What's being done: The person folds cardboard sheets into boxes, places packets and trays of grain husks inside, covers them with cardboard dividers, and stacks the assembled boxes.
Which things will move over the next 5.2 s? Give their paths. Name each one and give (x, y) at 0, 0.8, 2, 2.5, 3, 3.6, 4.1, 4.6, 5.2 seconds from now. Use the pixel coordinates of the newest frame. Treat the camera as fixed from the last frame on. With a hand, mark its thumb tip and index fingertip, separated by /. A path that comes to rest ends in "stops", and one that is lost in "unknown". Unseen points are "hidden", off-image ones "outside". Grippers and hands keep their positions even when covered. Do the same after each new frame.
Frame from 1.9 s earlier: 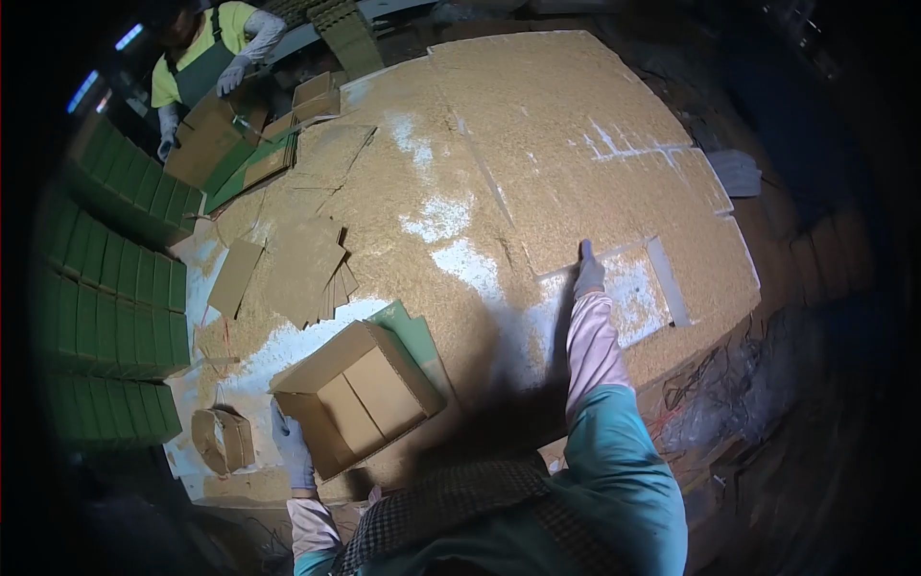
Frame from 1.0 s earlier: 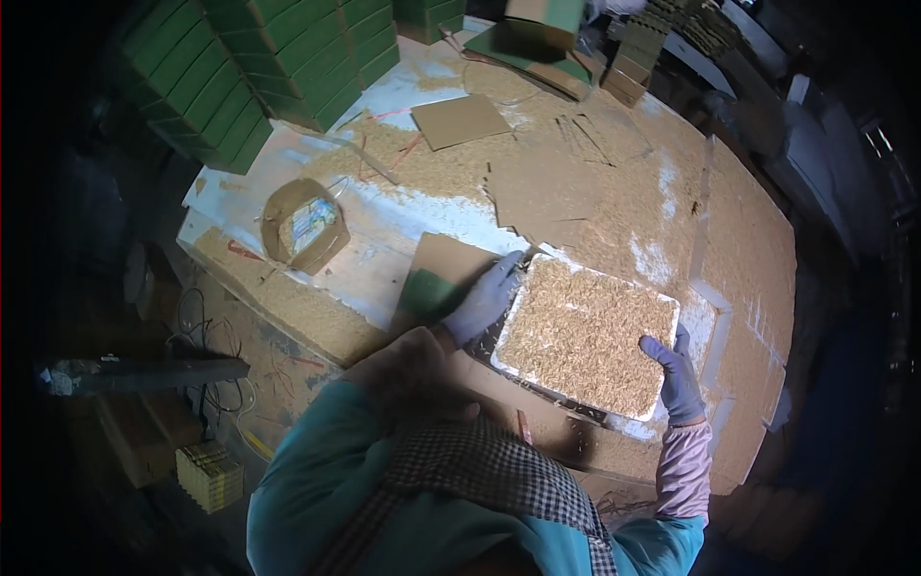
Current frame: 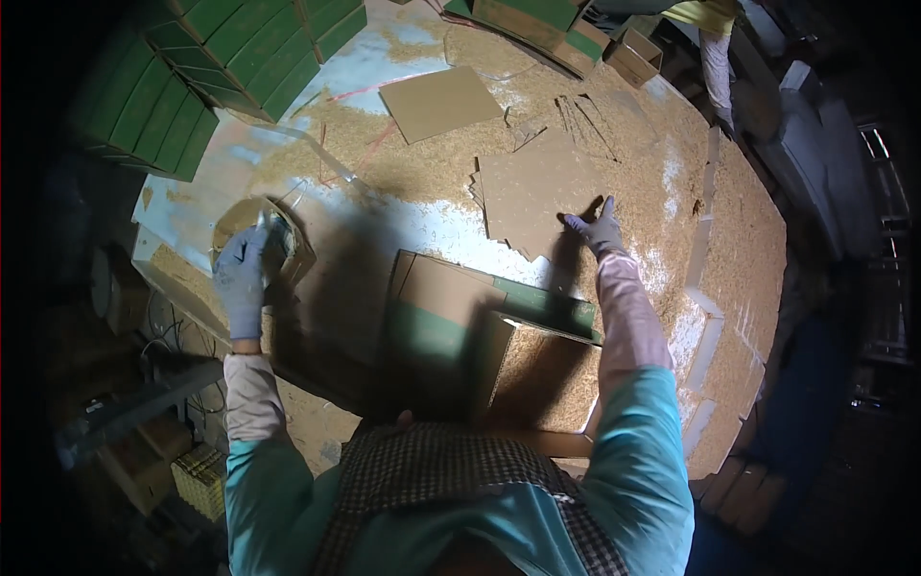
green and brown cardboard box: (540, 382) (540, 382) (506, 222) (227, 176) stops
green and brown cardboard box: (458, 324) (458, 324) (458, 324) (458, 324) (458, 324) (493, 350) (576, 361) (556, 376) (597, 355)
brown cardboard divider: (535, 194) (549, 372) (531, 217) (222, 173) (215, 177) stops
round cardboard tub of packets: (263, 248) (263, 248) (332, 306) stops
left hand: (267, 238)/(265, 225) (519, 388)/(524, 372) (352, 349)/(342, 339) (312, 241)/(305, 239) (384, 381)/(407, 341) (426, 416)/(434, 379) (565, 380)/(564, 320) (541, 399)/(554, 379) (474, 354)/(482, 321)
right hand: (569, 216)/(611, 198) (584, 398)/(589, 382) (592, 282)/(570, 258) (241, 186)/(246, 166) (436, 204)/(451, 184) (541, 434)/(585, 400) (663, 304)/(670, 287) (665, 431)/(683, 417) (573, 412)/(592, 372)

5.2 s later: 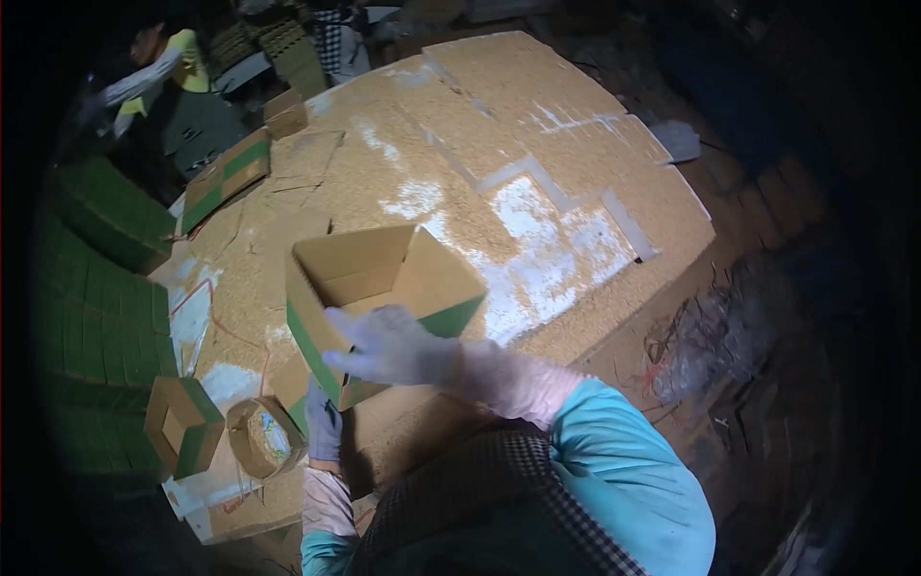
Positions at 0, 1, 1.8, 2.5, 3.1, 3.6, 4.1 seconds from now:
green and brown cardboard box: (381, 305) (377, 346) (394, 337) stops
white foam tray of husks: hidden (603, 227) (387, 342) stops
brown cardboard divider: (294, 260) (294, 260) (294, 260) (302, 259) (266, 224) (332, 233) (310, 272)
left hand: (333, 387)/(319, 364) (317, 375)/(289, 355) (344, 353)/(314, 338) (287, 435)/(288, 441) (257, 429)/(261, 435) (252, 436)/(253, 446) (249, 418)/(258, 427)
right hand: (337, 362)/(343, 325) (647, 250)/(630, 246) (417, 310)/(412, 274) (331, 245)/(304, 241) (337, 216)/(318, 208) (422, 242)/(403, 224) (421, 262)/(393, 241)

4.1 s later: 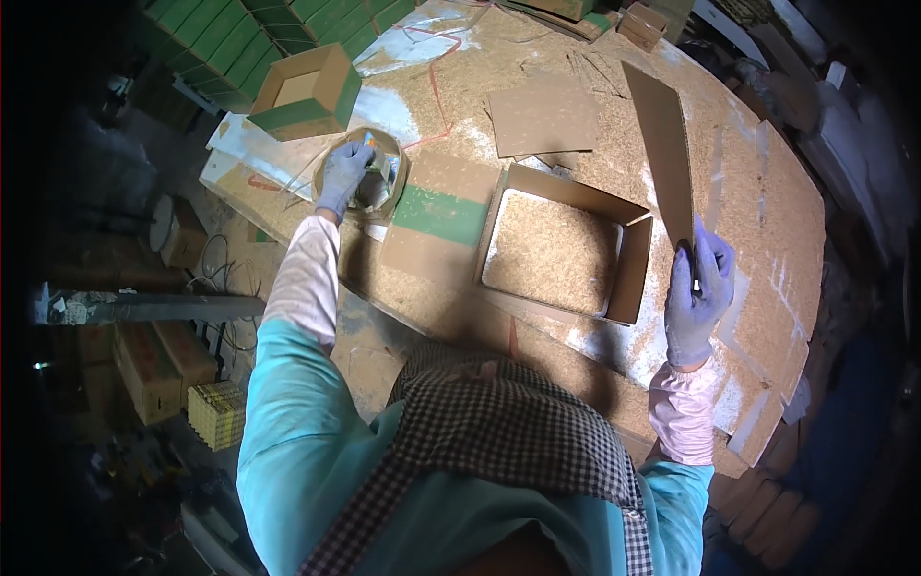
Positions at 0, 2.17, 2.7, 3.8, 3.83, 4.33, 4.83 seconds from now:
green and brown cardboard box: (439, 219) (439, 219) (488, 246) (602, 259) (595, 254) (596, 258) (639, 251)
brown cardboard divider: (661, 156) (285, 63) stops
left hand: (378, 151)/(374, 165) (273, 126)/(279, 122) (425, 281)/(418, 217) (561, 246)/(585, 205) (566, 272)/(589, 226) (578, 235)/(598, 223) (496, 191)/(506, 174)
right hand: (684, 250)/(696, 217) (406, 102)/(439, 85) (535, 330)/(588, 294) (652, 216)/(695, 224) (626, 213)/(688, 224) (633, 320)/(674, 286) (607, 238)/(641, 205)

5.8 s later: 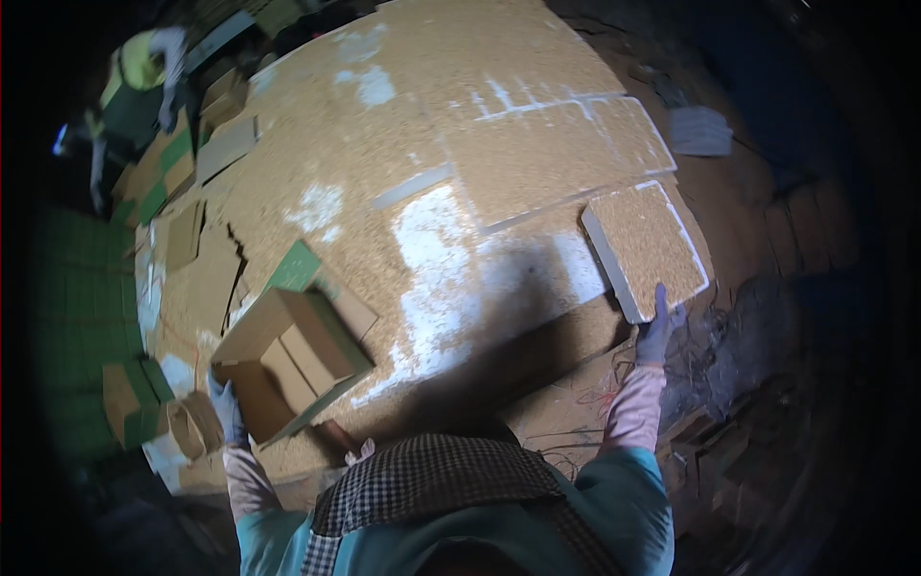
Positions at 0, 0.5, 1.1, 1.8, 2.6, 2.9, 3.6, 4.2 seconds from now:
green and brown cardboard box: (288, 363) (288, 374) (287, 373) (287, 373) (300, 359) (272, 371) (244, 377) (106, 398)
white foam tray of husks: (648, 248) (249, 375) (289, 374) (243, 385) hidden hidden hidden hidden
brown cardboard divider: (206, 280) (206, 280) (224, 277) (291, 360) (310, 363) (310, 363) (257, 375) (108, 394)
small blue and white packet: hidden hidden hidden hidden (214, 406) (197, 403) (266, 388) (115, 401)
left hand: (231, 382)/(214, 365) (238, 349)/(230, 332) (245, 308)/(219, 291) (295, 416)/(292, 417) (212, 406)/(211, 406) (198, 407)/(197, 398) (248, 391)/(235, 377) (143, 429)/(141, 427)
right hand: (662, 289)/(675, 293) (298, 353)/(320, 282) (325, 372)/(345, 307) (243, 327)/(236, 303) (344, 340)/(340, 329) (292, 339)/(303, 316) (273, 363)/(289, 322) (112, 382)/(114, 364)

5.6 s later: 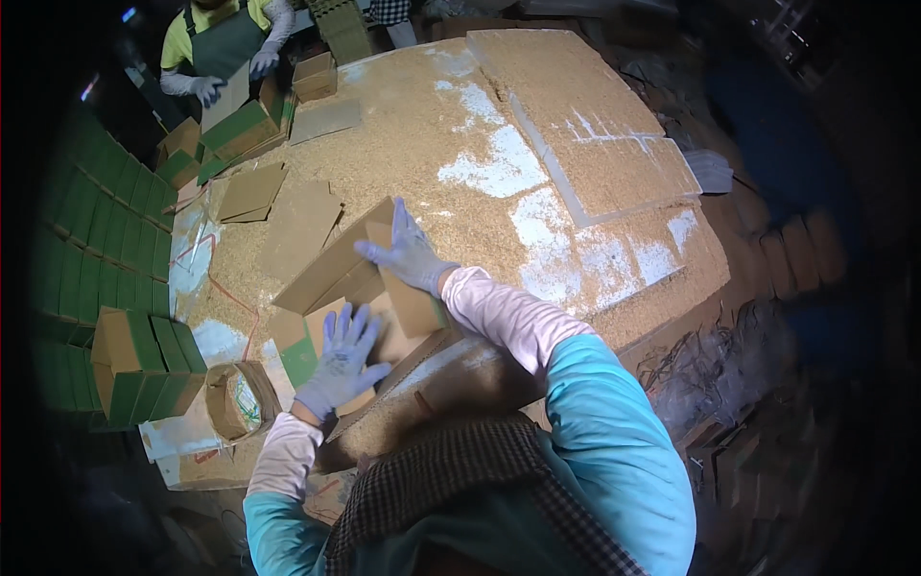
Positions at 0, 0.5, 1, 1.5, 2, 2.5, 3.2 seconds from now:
green and brown cardboard box: (367, 305) (370, 317) (363, 280) (356, 360) (356, 368) (367, 327) (424, 285)
white foam tray of husks: (629, 176) (629, 176) (629, 176) (629, 176) (629, 176) (609, 169) (392, 284)
left hand: (381, 362)/(365, 311) (358, 324)/(355, 292) (274, 347)/(279, 333) (300, 378)/(270, 360) (302, 383)/(275, 363) (315, 351)/(287, 334) (348, 279)/(330, 268)
right hand: (373, 235)/(412, 204) (415, 334)/(406, 288) (310, 321)/(316, 272) (474, 111)/(479, 91) (616, 212)/(641, 199) (610, 187)/(622, 203) (399, 263)/(401, 225)

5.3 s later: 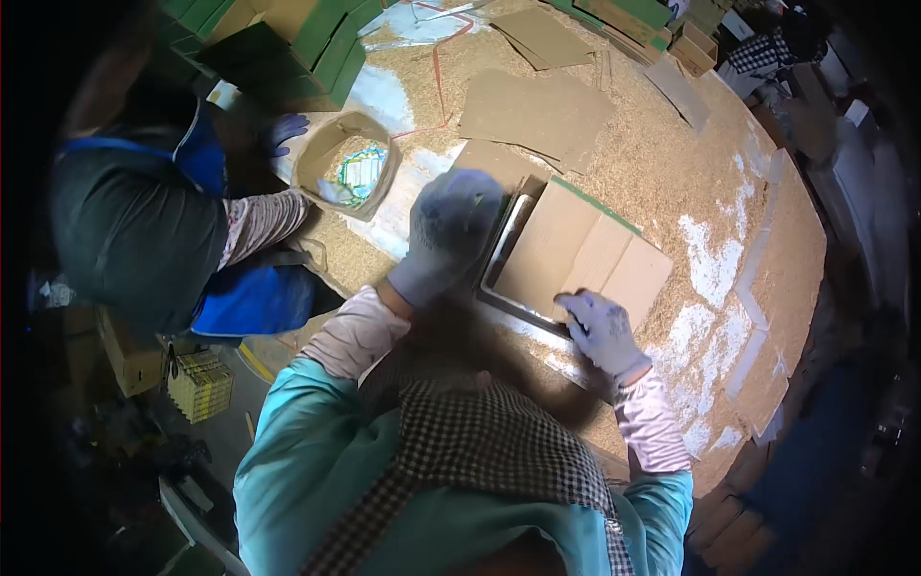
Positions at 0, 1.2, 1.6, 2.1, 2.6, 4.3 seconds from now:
green and brown cardboard box: (561, 274) (541, 36) outside (261, 8) stops
green and brown cardboard box: (497, 208) (497, 208) (497, 208) (497, 208) (497, 208) (574, 279)
brown cardboard divider: (583, 262) (564, 37) outside outside hidden hidden
left hand: (513, 222)/(514, 208) (272, 34)/(258, 41) (242, 49)/(250, 46) (226, 74)/(223, 65) (393, 202)/(401, 156) (564, 292)/(587, 252)
right hand: (575, 316)/(566, 297) (584, 101)/(567, 91) outside outside (548, 148)/(588, 129) (632, 318)/(649, 304)

